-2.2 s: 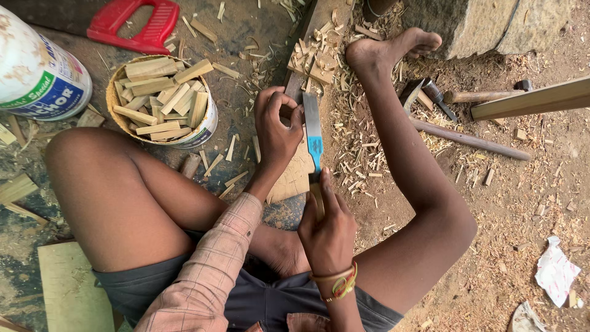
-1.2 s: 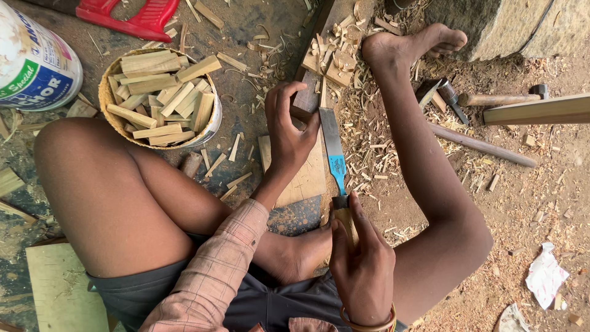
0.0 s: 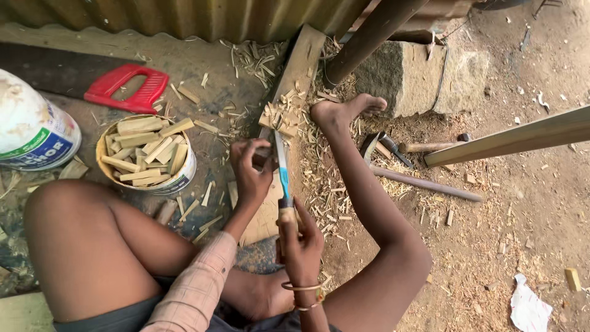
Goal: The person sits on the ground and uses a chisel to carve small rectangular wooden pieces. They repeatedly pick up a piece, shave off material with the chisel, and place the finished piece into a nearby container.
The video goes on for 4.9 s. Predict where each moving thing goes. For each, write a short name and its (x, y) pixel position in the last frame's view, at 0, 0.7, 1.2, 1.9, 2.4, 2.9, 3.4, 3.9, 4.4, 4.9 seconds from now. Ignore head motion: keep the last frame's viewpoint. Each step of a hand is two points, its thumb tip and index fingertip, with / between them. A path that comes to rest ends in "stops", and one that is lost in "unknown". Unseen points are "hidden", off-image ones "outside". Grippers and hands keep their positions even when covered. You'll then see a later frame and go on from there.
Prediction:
blue chisel with wooden handle: (284, 180) (292, 206) (285, 200) (301, 209) (285, 202) (276, 195) (273, 178) (272, 196) (264, 192) (292, 205)
small thin wooden peg: (278, 141) (279, 145) (277, 142) (273, 144) (270, 142) (268, 136) (268, 137) (268, 137) (263, 135) hidden
left hand: (272, 161)/(265, 150) (273, 164)/(270, 157) (270, 163)/(268, 158) (269, 164)/(271, 154) (264, 155)/(262, 150) (261, 155)/(253, 148) (261, 155)/(248, 153) (260, 153)/(250, 151) (259, 149)/(247, 148) (258, 144)/(249, 132)
right hand: (286, 221)/(296, 202) (296, 249)/(309, 226) (283, 242)/(297, 219) (299, 253)/(314, 231) (286, 244)/(295, 229) (278, 237)/(294, 218) (268, 220)/(286, 202) (274, 237)/(292, 216) (263, 229)/(280, 209) (294, 244)/(309, 223)

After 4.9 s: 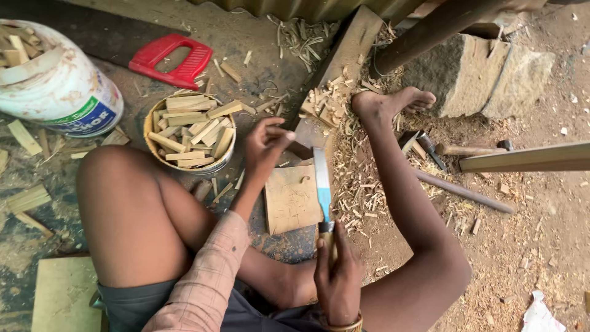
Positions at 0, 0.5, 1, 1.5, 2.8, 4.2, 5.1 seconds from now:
blue chisel with wooden handle: (324, 199) (321, 217) (319, 213) (315, 213) (323, 211) (321, 208) (323, 205)
small thin wooden peg: hidden hidden hidden (299, 123) (318, 146) (315, 140) (310, 134)
left hand: (292, 136)/(283, 123) (266, 131)/(264, 116) (266, 128)/(262, 121) (296, 137)/(290, 131) (307, 153)/(301, 147) (306, 151)/(307, 145) (305, 146)/(303, 140)
right hand: (324, 239)/(340, 220) (319, 258)/(335, 237) (318, 254)/(334, 234) (314, 255)/(329, 235) (320, 251)/(336, 230) (318, 248)/(333, 229) (319, 243)/(334, 225)

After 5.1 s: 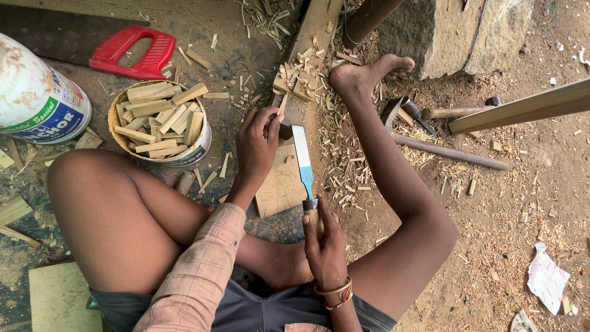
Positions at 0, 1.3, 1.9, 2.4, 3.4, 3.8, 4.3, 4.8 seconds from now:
blue chisel with wooden handle: (307, 177) (296, 169) (289, 164) (294, 144) (286, 159) (292, 155) (301, 177) (296, 165)
left hand: (280, 118)/(278, 112) (274, 119)/(273, 118) (277, 119)/(265, 122) (277, 121)/(262, 124) (276, 125)/(261, 126) (280, 132)/(263, 127) (280, 129)/(269, 118) (278, 128)/(260, 107)
right hand: (307, 216)/(322, 196) (296, 210)/(315, 187) (288, 205)/(308, 183) (289, 181)/(308, 163) (281, 201)/(298, 174) (290, 191)/(304, 169) (303, 222)/(317, 196) (295, 206)/(309, 180)

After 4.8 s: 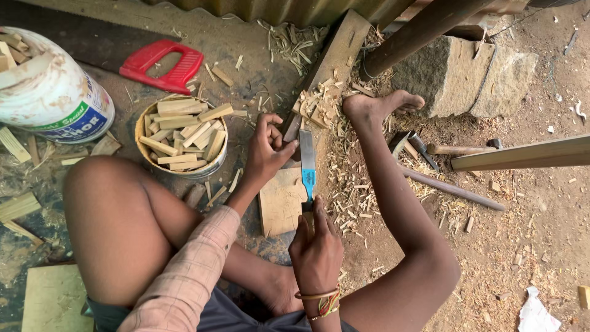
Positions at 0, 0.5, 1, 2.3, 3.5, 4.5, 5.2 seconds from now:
blue chisel with wooden handle: (309, 180) (303, 180) (321, 190) (320, 175) (325, 176) (336, 182) (322, 172)
small thin wooden peg: (301, 125) (302, 133) (303, 142) hidden hidden hidden hidden
left hand: (293, 143)/(278, 122) (289, 155)/(286, 143) (297, 152)/(294, 142) (237, 200)/(232, 194) (295, 212)/(313, 199) (338, 273)/(342, 260) (328, 300)/(333, 288)
right hand: (304, 219)/(320, 195) (298, 217)/(312, 199) (313, 228)/(327, 210) (317, 215)/(330, 193) (328, 196)/(340, 180) (332, 217)/(341, 199) (325, 208)/(334, 189)

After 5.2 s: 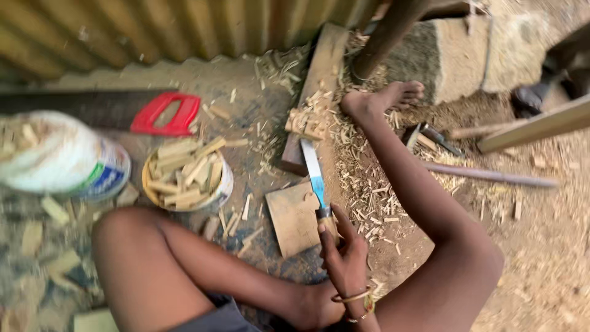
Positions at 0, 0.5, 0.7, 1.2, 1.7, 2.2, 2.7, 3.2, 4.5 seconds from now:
blue chisel with wooden handle: (318, 188) (324, 180) (306, 191) (317, 192) (309, 195) (311, 192) (317, 188) (322, 186) (348, 181)
small thin wooden peg: hidden hidden hidden hidden (186, 178) (214, 183) (296, 159) (299, 150) hidden
left hand: (351, 323)/(357, 310) outside/(341, 318) (345, 323)/(354, 310) (273, 294)/(283, 277) (182, 191)/(171, 185) (204, 201)/(205, 196) (285, 168)/(284, 164) (290, 158)/(289, 150) (293, 157)/(310, 149)
right hand: (325, 224)/(335, 203) (322, 227)/(334, 204) (312, 239)/(321, 214) (317, 231)/(330, 210) (310, 236)/(325, 212) (311, 231)/(326, 208) (317, 227)/(328, 207) (324, 226)/(336, 208) (345, 222)/(356, 204)

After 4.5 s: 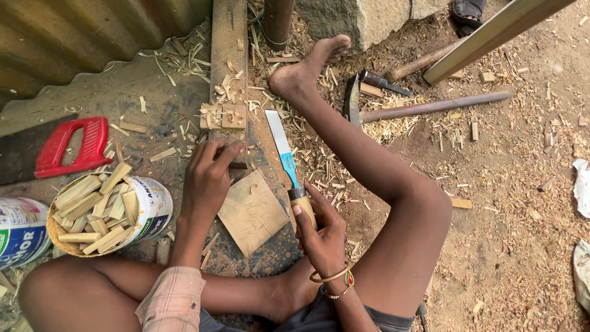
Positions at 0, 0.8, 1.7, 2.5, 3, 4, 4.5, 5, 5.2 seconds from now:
blue chisel with wooden handle: (289, 165) (283, 173) (256, 194) (254, 190) (270, 190) (270, 188) (268, 185) (265, 190) (265, 191)
left hand: (223, 158)/(239, 144) (234, 157)/(221, 145) (234, 156)/(206, 140) (231, 163)/(210, 144) (218, 146)/(215, 134) (230, 150)/(224, 156) (232, 149)/(228, 155) (235, 155)/(222, 149) (237, 155)/(222, 147)
right hand: (296, 209)/(305, 184) (291, 217)/(302, 190) (273, 241)/(277, 211) (267, 230)/(272, 203) (285, 234)/(291, 206) (282, 227)/(289, 199) (280, 225)/(288, 199) (279, 233)/(287, 203) (279, 233)/(286, 206)

